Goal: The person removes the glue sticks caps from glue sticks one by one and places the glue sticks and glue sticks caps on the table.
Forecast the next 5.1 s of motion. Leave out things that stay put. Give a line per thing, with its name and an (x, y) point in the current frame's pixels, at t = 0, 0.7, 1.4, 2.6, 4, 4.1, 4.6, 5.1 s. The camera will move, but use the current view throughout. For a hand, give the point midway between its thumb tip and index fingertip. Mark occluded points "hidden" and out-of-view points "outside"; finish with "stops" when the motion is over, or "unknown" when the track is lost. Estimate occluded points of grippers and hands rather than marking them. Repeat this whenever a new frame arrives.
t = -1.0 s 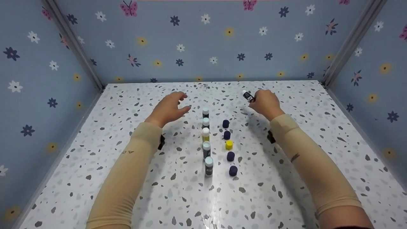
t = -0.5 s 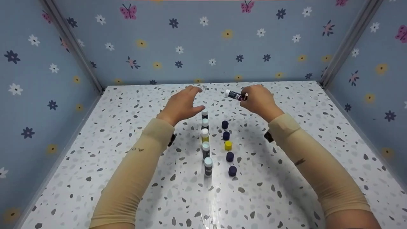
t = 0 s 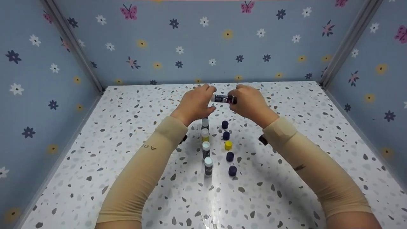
dark-labeled glue stick: (221, 99) (216, 103) (214, 102) (212, 106) (184, 90) (184, 89) (186, 88) (189, 92)
dark purple glue stick cap: (233, 100) (226, 104) (224, 102) (227, 106) (236, 93) (234, 93) (229, 98) (226, 109)
left hand: (211, 97) (206, 101) (203, 102) (198, 106) (185, 96) (185, 95) (186, 90) (190, 91)
right hand: (226, 98) (217, 103) (216, 103) (220, 105) (231, 91) (229, 91) (224, 97) (219, 106)

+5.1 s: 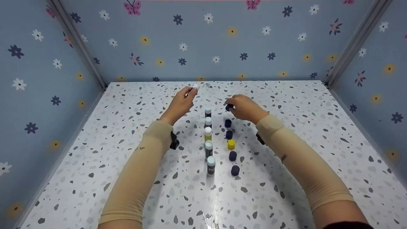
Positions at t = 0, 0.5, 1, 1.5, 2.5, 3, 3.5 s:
dark-labeled glue stick: (192, 90) (192, 92) (195, 97) (197, 98) (207, 102) stops
left hand: (193, 89) (193, 91) (195, 93) (196, 94) (206, 101) stops

